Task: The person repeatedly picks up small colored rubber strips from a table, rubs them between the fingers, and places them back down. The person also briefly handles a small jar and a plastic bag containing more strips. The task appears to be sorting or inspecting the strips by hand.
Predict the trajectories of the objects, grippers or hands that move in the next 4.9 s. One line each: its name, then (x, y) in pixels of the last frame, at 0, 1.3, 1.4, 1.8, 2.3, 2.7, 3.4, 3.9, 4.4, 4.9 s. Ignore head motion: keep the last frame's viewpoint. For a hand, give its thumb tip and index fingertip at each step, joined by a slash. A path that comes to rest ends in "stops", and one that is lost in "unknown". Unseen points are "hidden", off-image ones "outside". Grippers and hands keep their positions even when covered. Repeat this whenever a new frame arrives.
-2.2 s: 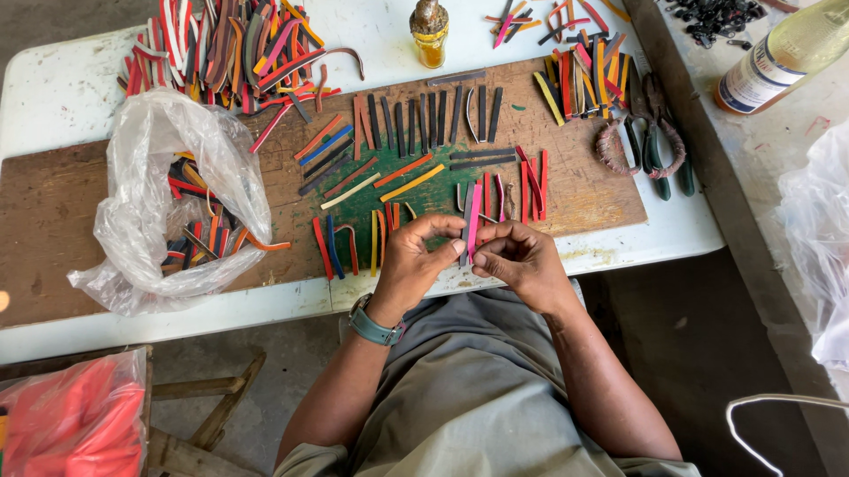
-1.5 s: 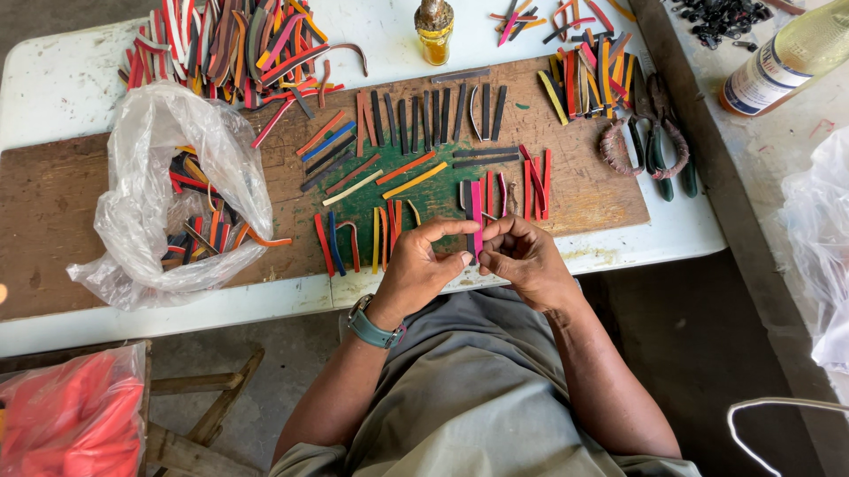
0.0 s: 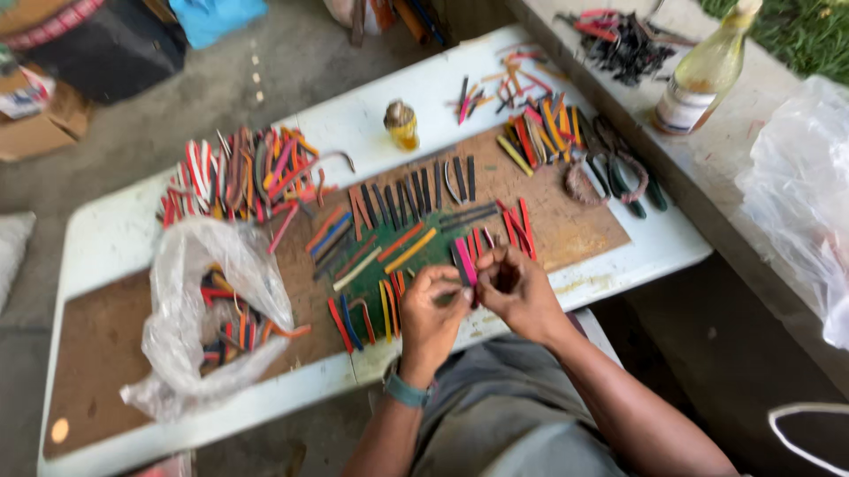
pink and dark paired rubber strip: (464, 261) (479, 318) (477, 310) (539, 116) (533, 145) stops
dark gray rubber strip: hidden hidden hidden hidden hidden hidden (473, 172) (392, 307) (398, 314) (430, 300)
yellow rubber strip: (404, 288) (404, 288) (404, 288) (404, 288) (404, 288) (404, 288) (404, 288) (404, 288) (410, 273) (436, 292)
left hand: (471, 290)/(458, 269) (479, 290)/(477, 286) (479, 280)/(476, 276) (406, 251)/(401, 241) (437, 242)/(430, 231) (414, 259)/(406, 250) (375, 270)/(365, 259) (395, 307)/(379, 294) (401, 321)/(396, 301) (431, 313)/(429, 270)
right hand: (478, 286)/(481, 265) (489, 291)/(485, 279) (486, 292)/(481, 276) (552, 122)/(559, 113) (497, 200)/(497, 194) (489, 199)/(491, 199) (474, 159)/(482, 142) (419, 258)/(416, 243) (435, 285)/(427, 275) (451, 298)/(438, 268)

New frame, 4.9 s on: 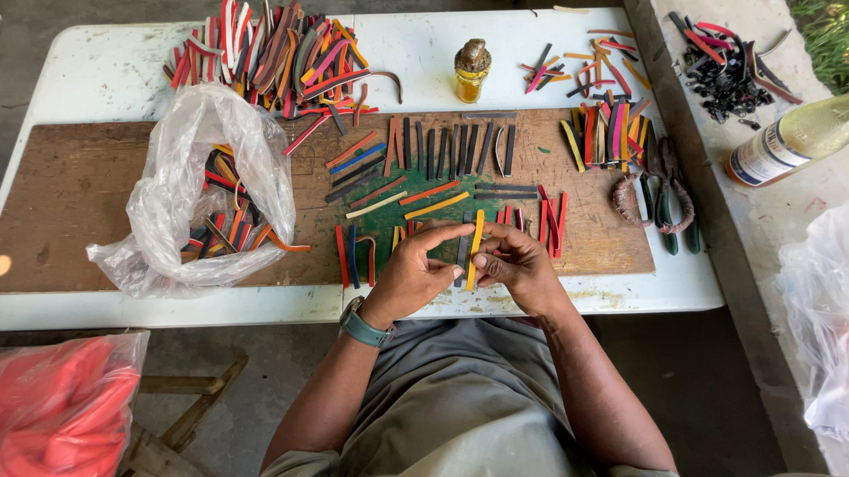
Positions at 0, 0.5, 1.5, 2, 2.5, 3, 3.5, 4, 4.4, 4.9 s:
dark gray rubber strip: (462, 256) (466, 249) (476, 239) (477, 242) (471, 253) (470, 263) (469, 263) (467, 268) (466, 277) (465, 277)
yellow rubber strip: (475, 249) (478, 246) (491, 237) (488, 240) (487, 251) (484, 262) (483, 260) (481, 266) (479, 276) (478, 276)
left hand: (458, 269)/(472, 225) (462, 273)/(471, 219) (469, 269)/(479, 209) (470, 269)/(487, 214) (467, 260)/(477, 228) (468, 267)/(479, 234) (469, 256)/(475, 236) (469, 261)/(477, 242) (468, 261)/(467, 230) (469, 259)/(472, 241)
right hand: (478, 261)/(473, 227) (480, 257)/(478, 224) (483, 275)/(495, 217) (479, 278)/(488, 223) (482, 269)/(488, 232) (484, 265)/(487, 230) (482, 264)/(492, 235) (477, 269)/(486, 239) (481, 265)/(484, 232) (482, 264)/(480, 240)

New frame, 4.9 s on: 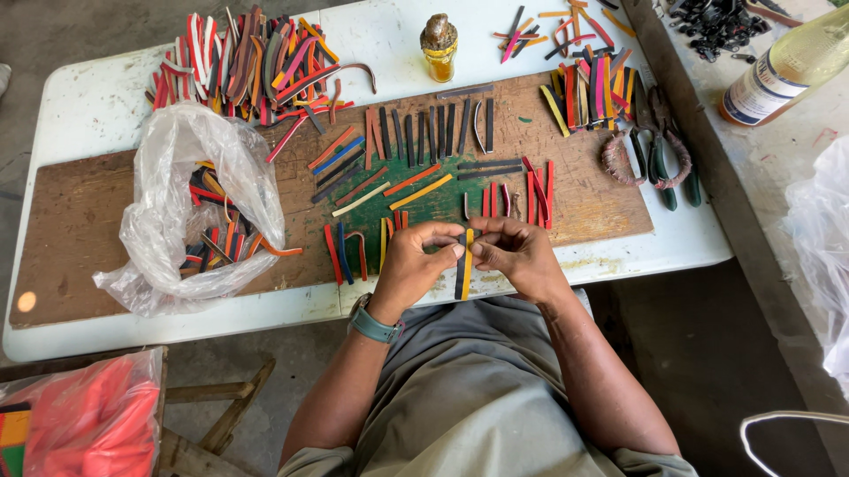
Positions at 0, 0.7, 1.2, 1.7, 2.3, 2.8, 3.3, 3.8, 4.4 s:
dark gray rubber strip: (460, 266) (460, 271) (467, 270) (472, 257) (478, 240) (477, 211) (509, 148) hidden hidden
yellow rubber strip: (468, 265) (467, 269) (473, 271) (479, 258) (486, 238) (485, 206) (517, 145) (598, 40) (600, 56)
left hand: (461, 247)/(463, 229) (461, 247)/(461, 240) (465, 245)/(465, 240) (471, 228)/(468, 225) (477, 229)/(473, 203) (480, 228)/(476, 207) (491, 226)/(488, 205) (472, 230)/(471, 221) (439, 241)/(439, 231)
right hand: (476, 250)/(473, 225) (476, 250)/(474, 236) (476, 248)/(474, 243) (480, 235)/(480, 227) (489, 237)/(487, 230) (493, 244)/(490, 235) (525, 184)/(531, 184) (600, 73)/(606, 66) (521, 145)/(523, 146)

